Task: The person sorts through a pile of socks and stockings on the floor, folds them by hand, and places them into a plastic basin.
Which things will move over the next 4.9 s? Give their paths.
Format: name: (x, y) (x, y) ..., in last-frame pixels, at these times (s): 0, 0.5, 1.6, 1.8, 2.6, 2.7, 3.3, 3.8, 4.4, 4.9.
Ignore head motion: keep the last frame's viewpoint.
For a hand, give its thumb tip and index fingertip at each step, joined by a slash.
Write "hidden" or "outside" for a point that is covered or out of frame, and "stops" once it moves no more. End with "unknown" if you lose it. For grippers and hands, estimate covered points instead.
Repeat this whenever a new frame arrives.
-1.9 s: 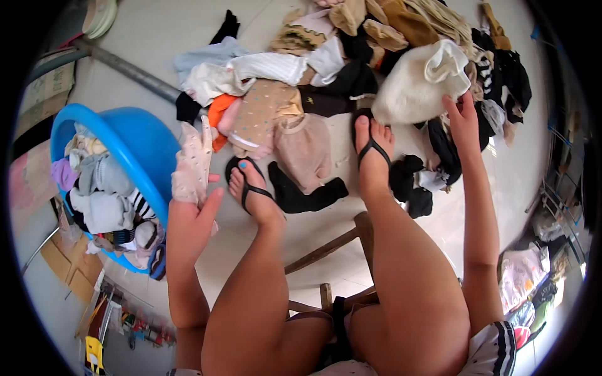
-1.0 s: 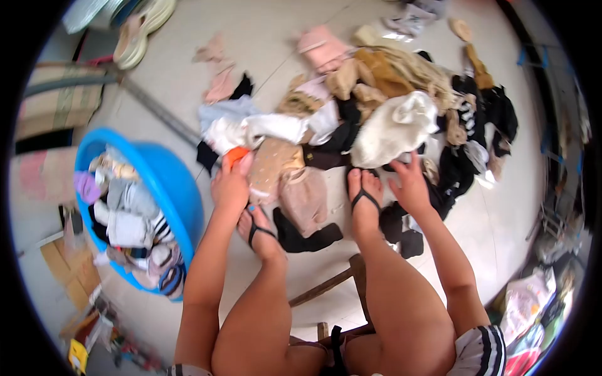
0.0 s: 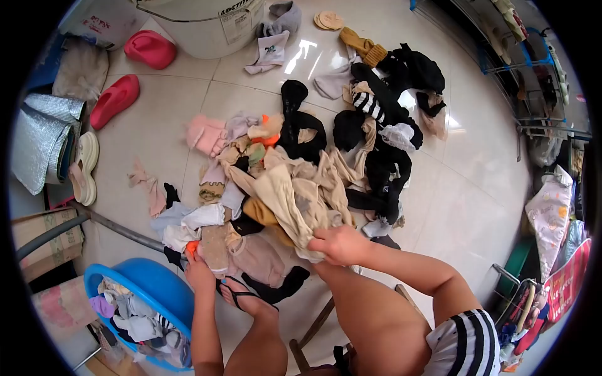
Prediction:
orange sock with white cuff: (192, 248) (192, 249) (209, 265) (204, 271) (184, 262) (183, 264) (197, 258) (197, 254) (213, 269) (216, 271)
orange sock with white cuff: (269, 137) (269, 137) (210, 232) (225, 261) (241, 203) (258, 182) (205, 249) (208, 244) (213, 268) (217, 271)
sheer beige sock: hidden (265, 125) (214, 203) (205, 248) (238, 127) (239, 144) stops
long beige tights: (325, 183) (313, 173) stops
mustard ribbed sock: (263, 214) (334, 150) (300, 175) stops
long cream sock: (287, 202) (351, 138) (316, 176) stops
left hand: (201, 261)/(194, 251) (200, 261)/(194, 250) (220, 301)/(206, 282) (221, 295)/(205, 275) (172, 257)/(169, 252) (173, 266)/(170, 258) (208, 268)/(208, 252) (208, 272)/(211, 256) (191, 269)/(203, 252) (186, 277)/(202, 253)
right hand: (326, 249)/(317, 245) (364, 148)/(362, 132) (223, 236)/(221, 221) (220, 285)/(212, 268) (282, 167)/(278, 153) (283, 182)/(283, 169) (216, 271)/(214, 262) (218, 271)/(217, 267) (205, 265)/(199, 250) (211, 257)/(213, 253)

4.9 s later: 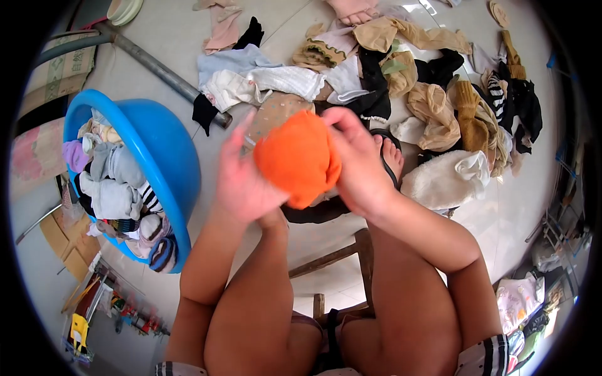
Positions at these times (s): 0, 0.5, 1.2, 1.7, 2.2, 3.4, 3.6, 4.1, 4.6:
orange sock with white cuff: (297, 158) (287, 192) (86, 180) stops
orange sock with white cuff: (297, 158) (287, 192) (86, 180) stops
sheer beige sock: hidden hidden hidden hidden hidden hidden hidden (450, 97) (439, 110)
black sock with white frilled cuff: (373, 85) (373, 85) (371, 82) (353, 173) (390, 96) (260, 110) stops
black speckled sock: hidden hidden hidden (326, 156) (340, 92) stops
left hand: (263, 145)/(301, 120) (255, 209)/(247, 191) (127, 201)/(108, 186) (317, 169)/(319, 142) (283, 143)/(298, 141) (255, 160)/(232, 128) (260, 168)/(241, 136) (269, 170)/(255, 136) (280, 171)/(256, 139)
right hand: (316, 133)/(316, 129) (320, 145)/(330, 125) (379, 110)/(380, 87) (363, 184)/(350, 149) (431, 119)/(430, 101) (441, 110)/(475, 65) (360, 320)/(323, 339) (418, 301)/(403, 311) (442, 120)/(442, 106)

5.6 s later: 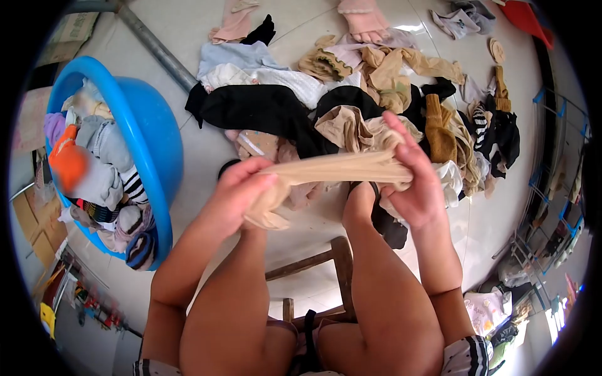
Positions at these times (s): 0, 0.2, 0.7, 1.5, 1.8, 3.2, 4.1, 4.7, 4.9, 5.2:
sheer beige sock: (411, 61) (411, 61) (411, 61) (370, 84) (360, 67) (287, 162) (305, 208) (256, 242) (296, 178) (283, 182)
sheer beige sock: (325, 171) (335, 158) (274, 145) (258, 150) (263, 146) (288, 162) (307, 208) (256, 242) (297, 178) (284, 182)
left hand: (277, 177)/(280, 175) (260, 177)/(259, 167) (251, 143)/(261, 136) (239, 163)/(245, 137) (242, 160)/(250, 135) (245, 145)/(271, 133) (288, 238)/(312, 220) (207, 200)/(281, 192) (242, 160)/(286, 158) (297, 199)/(283, 143)
right hand: (397, 150)/(383, 118) (388, 155)/(393, 102) (401, 75)/(413, 52) (371, 98)/(379, 82) (348, 78)/(359, 63) (312, 145)/(296, 146) (297, 163)/(296, 144) (240, 186)/(230, 190) (291, 167)/(280, 165) (300, 153)/(297, 144)

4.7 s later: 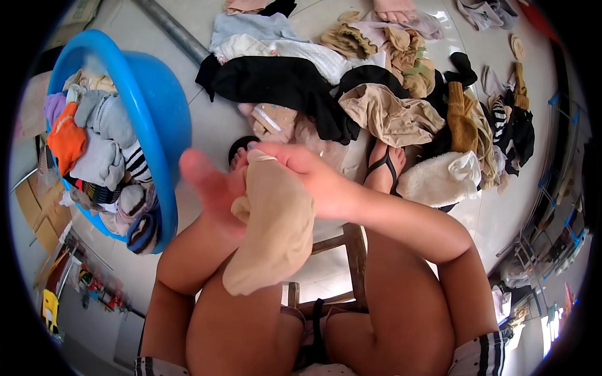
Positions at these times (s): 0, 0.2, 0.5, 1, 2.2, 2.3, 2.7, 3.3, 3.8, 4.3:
sheer beige sock: (271, 226) (318, 156) (305, 159) (326, 162) (82, 135) stops
sheer beige sock: (271, 226) (319, 157) (307, 159) (326, 162) (82, 135) stops
long beige tights: (393, 116) (393, 116) (393, 116) (393, 116) (302, 172) (268, 168) (321, 181) (380, 180) (435, 173) (314, 186)
left hand: (221, 176)/(311, 168) (262, 132)/(311, 133) (326, 178)/(309, 115) (269, 197)/(263, 175) (220, 173)/(223, 155) (141, 172)/(152, 151) (53, 243)/(49, 221) (65, 305)/(61, 245) (244, 200)/(250, 161) (282, 292)/(332, 223)
right hand: (257, 162)/(245, 167) (316, 143)/(303, 140) (327, 128)/(325, 117) (380, 104)/(364, 113) (348, 171)/(347, 129) (370, 160)/(368, 137) (459, 146)/(478, 125) (460, 114)/(462, 101) (538, 228)/(542, 206) (346, 256)/(333, 257)

